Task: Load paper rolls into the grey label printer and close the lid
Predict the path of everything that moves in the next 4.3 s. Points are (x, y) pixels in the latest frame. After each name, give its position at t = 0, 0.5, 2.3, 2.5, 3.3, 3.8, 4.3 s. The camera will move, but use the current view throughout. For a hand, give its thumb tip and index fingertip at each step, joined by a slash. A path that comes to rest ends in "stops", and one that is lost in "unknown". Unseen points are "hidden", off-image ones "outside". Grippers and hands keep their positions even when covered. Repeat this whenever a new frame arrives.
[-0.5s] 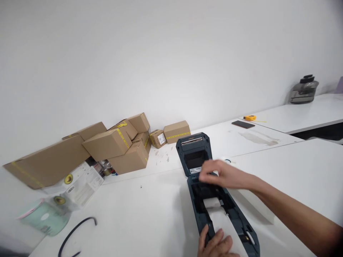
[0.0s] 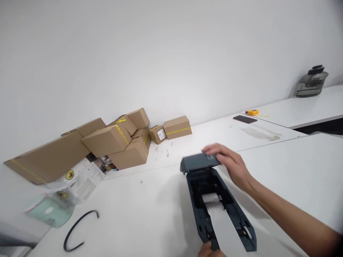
grey label printer: (215, 200) (215, 205) (218, 206) (218, 203) (209, 195) stops
right hand: (217, 154)/(207, 157) (248, 243)/(224, 218) (246, 240)/(227, 209) (259, 239)/(239, 202) (205, 128)/(199, 126) (209, 195)/(208, 199) (209, 197)/(209, 198)

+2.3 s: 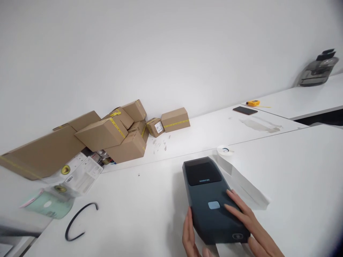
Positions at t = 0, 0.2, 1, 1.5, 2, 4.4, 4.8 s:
grey label printer: (213, 200) (213, 197) (205, 188) (205, 189) (205, 188) (205, 186) (207, 188)
small paper roll: hidden hidden (206, 192) (204, 190) (204, 190) (243, 182) (243, 182)
large paper roll: (225, 155) (225, 155) (225, 155) (225, 155) (225, 155) (225, 156) (218, 167)
left hand: (200, 240)/(184, 216) (191, 236)/(183, 213) (194, 176)/(184, 168) (192, 177)/(181, 166) (194, 178)/(181, 153) (190, 178)/(182, 166) (191, 179)/(191, 175)
right hand: (240, 233)/(222, 203) (252, 232)/(235, 196) (203, 120)/(197, 118) (205, 188)/(204, 191) (205, 190)/(204, 190) (224, 159)/(219, 152) unknown

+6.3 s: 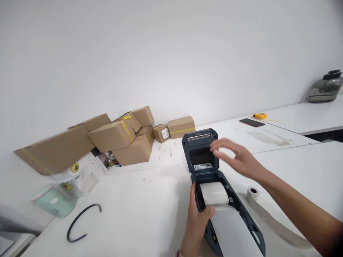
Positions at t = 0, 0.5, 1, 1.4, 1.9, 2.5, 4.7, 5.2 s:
grey label printer: (216, 196) (219, 197) (224, 207) (225, 210) (224, 207) (226, 209) (221, 202) (216, 193)
right hand: (214, 151)/(210, 151) (216, 130)/(206, 132) (253, 227)/(237, 213) (264, 251)/(240, 225) (266, 246)/(242, 225) (266, 245)/(243, 227) (261, 226)/(247, 197) (212, 133)/(208, 126)

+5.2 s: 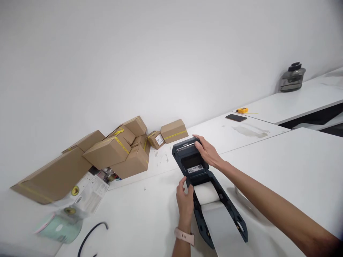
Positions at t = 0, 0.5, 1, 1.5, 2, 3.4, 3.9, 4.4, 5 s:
small paper roll: (238, 190) (238, 190) (238, 190) (238, 190) (238, 190) (238, 190) (238, 190) (236, 187) (207, 200)
large paper roll: (205, 193) (205, 193) (205, 193) (206, 195) (207, 195) (227, 166) (222, 167) stops
left hand: (191, 184)/(186, 177) (193, 188)/(183, 180) (191, 188)/(184, 181) (191, 188)/(183, 180) (192, 188)/(187, 178) (193, 187)/(192, 181) stops
right hand: (196, 142)/(192, 135) (197, 146)/(197, 133) (202, 198)/(194, 186) (209, 208)/(199, 191) (212, 208)/(198, 191) (232, 170)/(220, 159) (263, 196)/(259, 197) (236, 186)/(230, 182) (206, 203)/(207, 207)

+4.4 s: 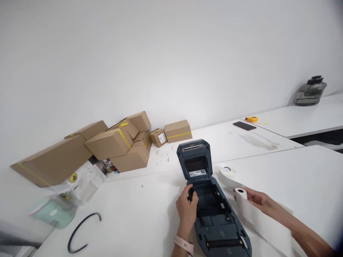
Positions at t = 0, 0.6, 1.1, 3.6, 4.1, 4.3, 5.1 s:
grey label printer: (208, 201) (207, 200) (208, 199) (214, 213) stops
small paper roll: (241, 198) (208, 208) (208, 208) hidden hidden hidden hidden
left hand: (194, 192)/(193, 185) (194, 192)/(193, 184) (212, 237)/(215, 215) outside/(224, 252) outside/(214, 237) outside/(215, 238) outside
right hand: (242, 197)/(234, 191) (207, 210)/(207, 214) (208, 207)/(208, 212) outside/(228, 234) outside/(227, 234) (246, 256)/(227, 234) (234, 244)/(219, 223)

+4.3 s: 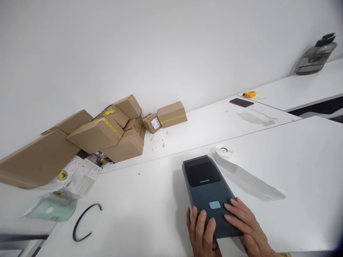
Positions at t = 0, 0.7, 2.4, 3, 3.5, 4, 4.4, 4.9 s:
grey label printer: (211, 197) (210, 198) (205, 184) (206, 182) (205, 182) (207, 184) stops
small paper roll: hidden hidden (207, 193) (207, 193) (208, 194) (262, 216) (234, 185) (234, 187)
left hand: (220, 242)/(213, 221) outside/(222, 249) (194, 192)/(187, 181) (194, 191)/(186, 176) (190, 192)/(182, 174) (191, 190)/(187, 176) stops
right hand: (244, 236)/(225, 217) (233, 228)/(217, 209) (193, 126)/(196, 113) (205, 177)/(200, 181) (206, 193)/(199, 190) (269, 220)/(258, 206) (240, 193)/(233, 180) (228, 159)/(222, 146)

